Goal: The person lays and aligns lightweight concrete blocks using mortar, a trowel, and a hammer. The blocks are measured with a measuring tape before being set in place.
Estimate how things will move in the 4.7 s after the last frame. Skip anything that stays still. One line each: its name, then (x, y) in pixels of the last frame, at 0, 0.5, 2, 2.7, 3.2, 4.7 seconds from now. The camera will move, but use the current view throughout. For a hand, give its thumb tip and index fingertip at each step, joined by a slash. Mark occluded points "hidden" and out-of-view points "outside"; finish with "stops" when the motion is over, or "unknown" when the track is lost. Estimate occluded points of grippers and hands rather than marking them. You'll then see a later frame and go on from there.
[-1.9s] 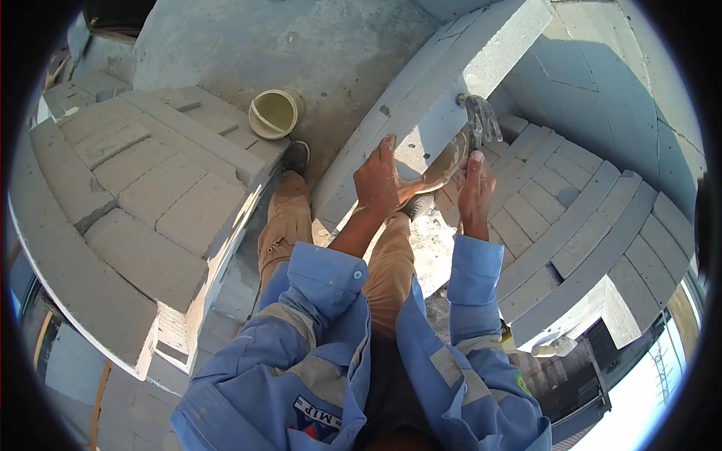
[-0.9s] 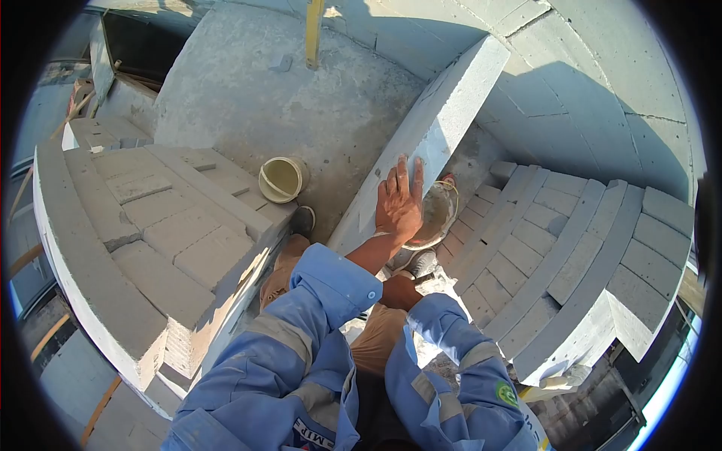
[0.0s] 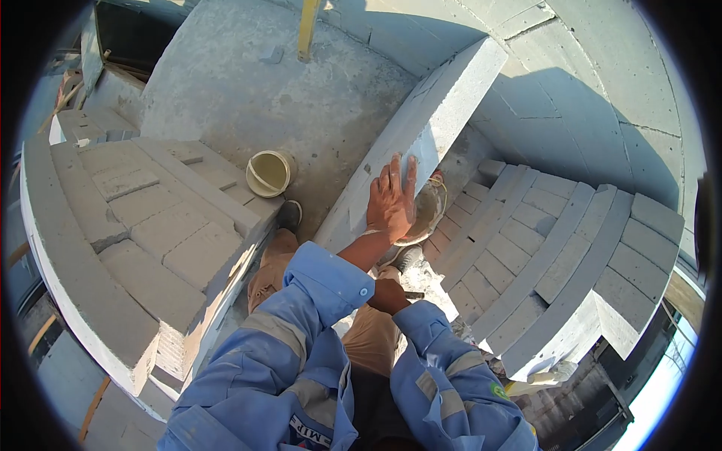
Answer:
claw hammer: (379, 292) (363, 256) (371, 269) (380, 273) (433, 285) (403, 240)
left hand: (407, 197)/(409, 159) (405, 199)/(410, 159) (355, 198)/(371, 200) stops
right hand: (363, 294)/(366, 287) (367, 288)/(370, 279) (389, 239)/(378, 251) (399, 240)/(385, 248) (415, 290)/(410, 282) (401, 256)/(399, 257)

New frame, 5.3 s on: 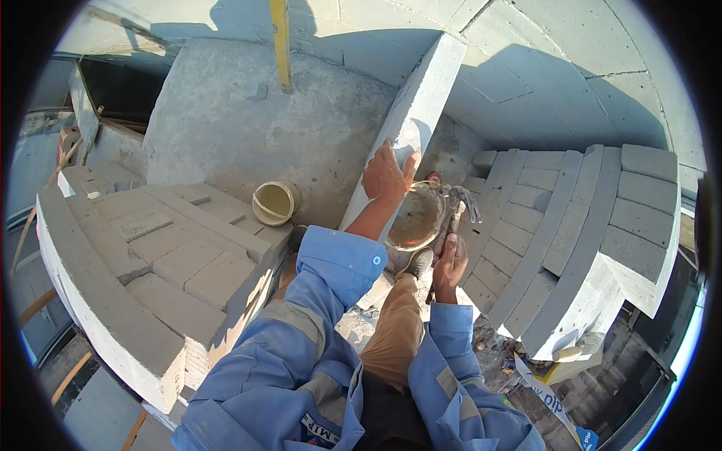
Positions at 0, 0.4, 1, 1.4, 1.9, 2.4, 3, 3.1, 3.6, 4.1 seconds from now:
claw hammer: (455, 223) (491, 120) (453, 120) (491, 99) (459, 84) (383, 299) (362, 288) (361, 295) (397, 284) (499, 108)
left hand: (416, 159)/(385, 144) (415, 154)/(385, 145) (412, 155)/(383, 146) (412, 151)/(388, 145) (406, 147)/(383, 148) stops
right hand: (453, 235)/(442, 250) (485, 138)/(475, 137) (448, 126)/(448, 130) (484, 110)/(478, 110) (460, 93)/(464, 101) (385, 307)/(390, 307) (373, 290)/(375, 287) (375, 290)/(376, 286) (392, 292)/(400, 289) (496, 120)/(476, 129)

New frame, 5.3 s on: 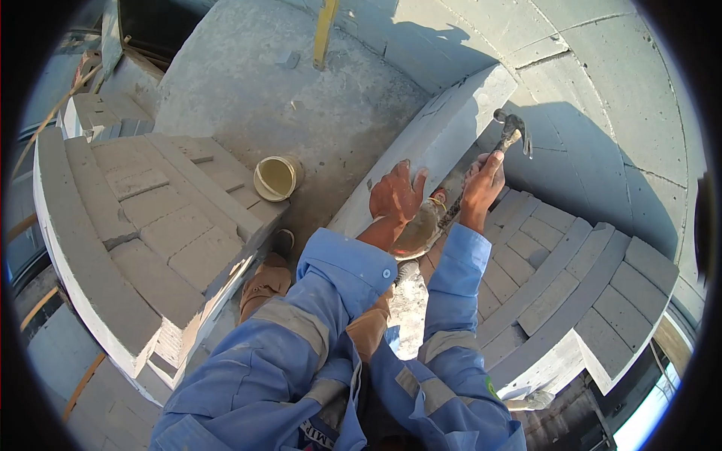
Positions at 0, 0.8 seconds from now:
right hand: (504, 154)/(476, 164) (394, 293)/(389, 300)

